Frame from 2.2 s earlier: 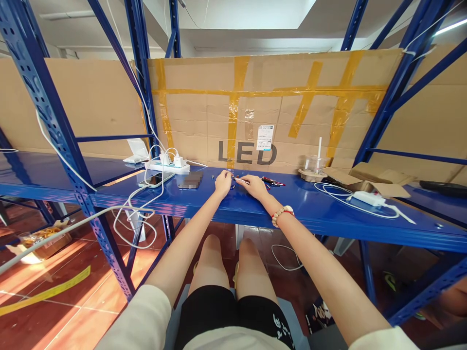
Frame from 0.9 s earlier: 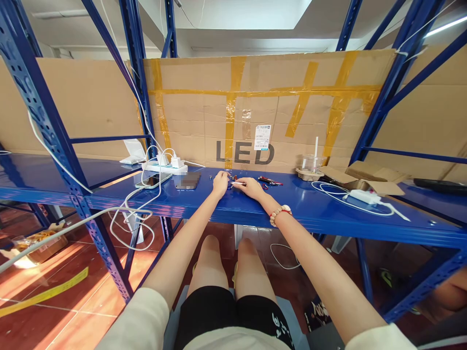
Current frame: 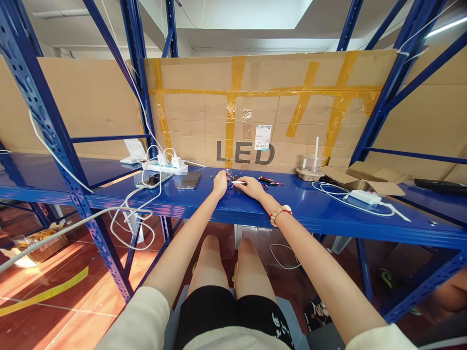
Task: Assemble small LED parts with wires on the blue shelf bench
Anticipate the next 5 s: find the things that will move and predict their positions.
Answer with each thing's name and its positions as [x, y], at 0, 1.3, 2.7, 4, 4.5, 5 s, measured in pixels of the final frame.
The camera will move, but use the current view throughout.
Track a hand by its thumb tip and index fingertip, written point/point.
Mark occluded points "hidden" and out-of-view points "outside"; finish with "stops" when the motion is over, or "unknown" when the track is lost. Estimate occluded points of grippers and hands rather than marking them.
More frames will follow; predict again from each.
thin white and red pen-like part: [239, 182] [259, 176] hidden [268, 184] stops
right hand: [234, 183]/[234, 185] [262, 178]/[256, 179] [257, 178]/[252, 174] [237, 185]/[235, 182] [234, 186]/[232, 180] [231, 186]/[232, 182]

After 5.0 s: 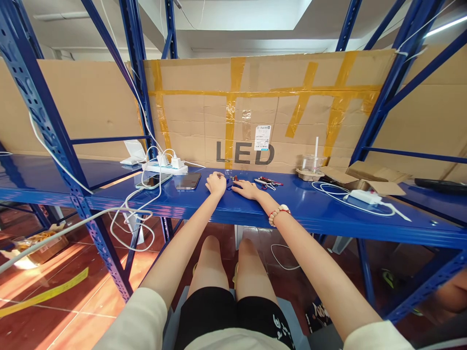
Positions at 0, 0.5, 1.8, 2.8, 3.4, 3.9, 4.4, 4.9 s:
thin grey and red pen-like part: [236, 179] [237, 178] [237, 173] [256, 181] [258, 181] [252, 181] [259, 181] hidden
left hand: [220, 178]/[224, 176] [221, 178]/[224, 176] [234, 180]/[235, 176] [229, 174]/[230, 177] [229, 174]/[230, 177] [229, 174]/[231, 178] [229, 174]/[231, 178] [226, 175]/[227, 174]
right hand: [231, 187]/[232, 182] [232, 185]/[234, 181] [241, 174]/[239, 172] [263, 183]/[258, 183] [264, 183]/[260, 180] [256, 182]/[255, 179] [265, 182]/[261, 180] [258, 182]/[258, 180]

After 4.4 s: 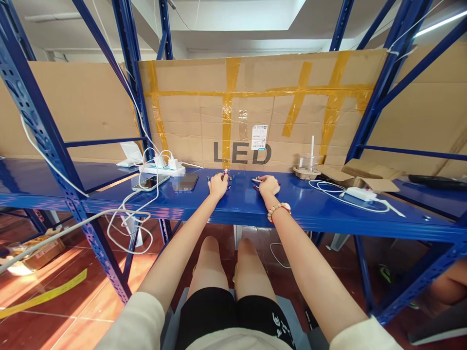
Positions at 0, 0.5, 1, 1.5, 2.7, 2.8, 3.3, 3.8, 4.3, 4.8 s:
right hand: [263, 182]/[258, 179] [256, 182]/[255, 180] [245, 185]/[243, 182] [236, 181]/[232, 177] [225, 183]/[229, 179] [225, 183]/[229, 179] [224, 184]/[227, 181] [225, 186]/[224, 180] [221, 180]/[220, 180] [226, 180]/[227, 180]

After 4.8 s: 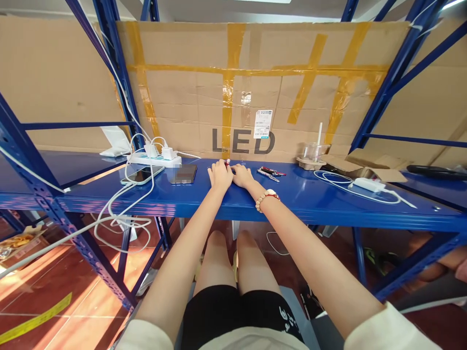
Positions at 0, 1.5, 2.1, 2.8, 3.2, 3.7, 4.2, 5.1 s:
left hand: [227, 166]/[227, 165] [210, 166]/[211, 166] [216, 166]/[216, 168] [225, 168]/[224, 165] [225, 169]/[231, 165] [226, 164]/[226, 154] [226, 170]/[225, 156] [227, 165]/[227, 166]
right hand: [229, 171]/[228, 171] [230, 172]/[227, 171] [235, 172]/[233, 169] [233, 172]/[236, 175] [233, 172]/[233, 171] [231, 173]/[231, 173] [230, 174]/[231, 174] [227, 161]/[226, 162]

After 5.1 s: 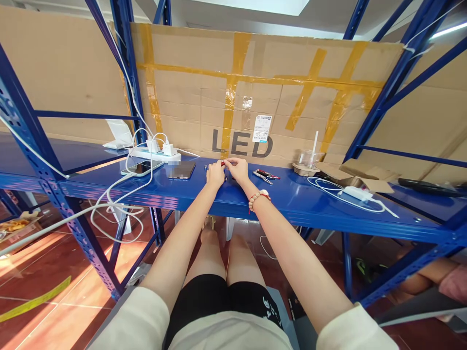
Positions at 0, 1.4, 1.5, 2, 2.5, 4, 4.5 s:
left hand: [224, 164]/[224, 165] [215, 160]/[216, 164] [216, 160]/[217, 164] [217, 161]/[218, 165] [219, 161]/[219, 166] [226, 168]/[229, 165] [226, 166]/[229, 166]
right hand: [225, 160]/[223, 161] [229, 172]/[234, 172] [228, 174]/[236, 172] [229, 169]/[231, 173] [233, 170]/[227, 167] [231, 162]/[231, 164] [226, 164]/[226, 165]

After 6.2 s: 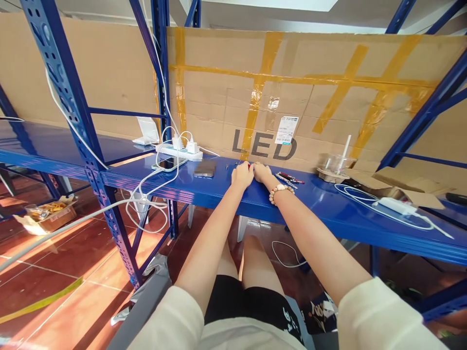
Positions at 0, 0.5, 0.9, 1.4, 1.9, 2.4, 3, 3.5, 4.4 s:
left hand: [252, 164]/[251, 169] [245, 162]/[246, 166] [246, 163]/[246, 167] [246, 163]/[246, 167] [244, 162]/[245, 166] [249, 168]/[250, 168] [249, 168]/[250, 166] [240, 157]/[242, 162] [244, 160]/[247, 168]
right hand: [254, 170]/[251, 168] [253, 171]/[249, 169] [251, 169]/[245, 165] [245, 164]/[242, 163] [250, 170]/[245, 172] [252, 159]/[251, 152] [247, 164]/[248, 159] [246, 168]/[243, 167] [254, 167]/[255, 167]

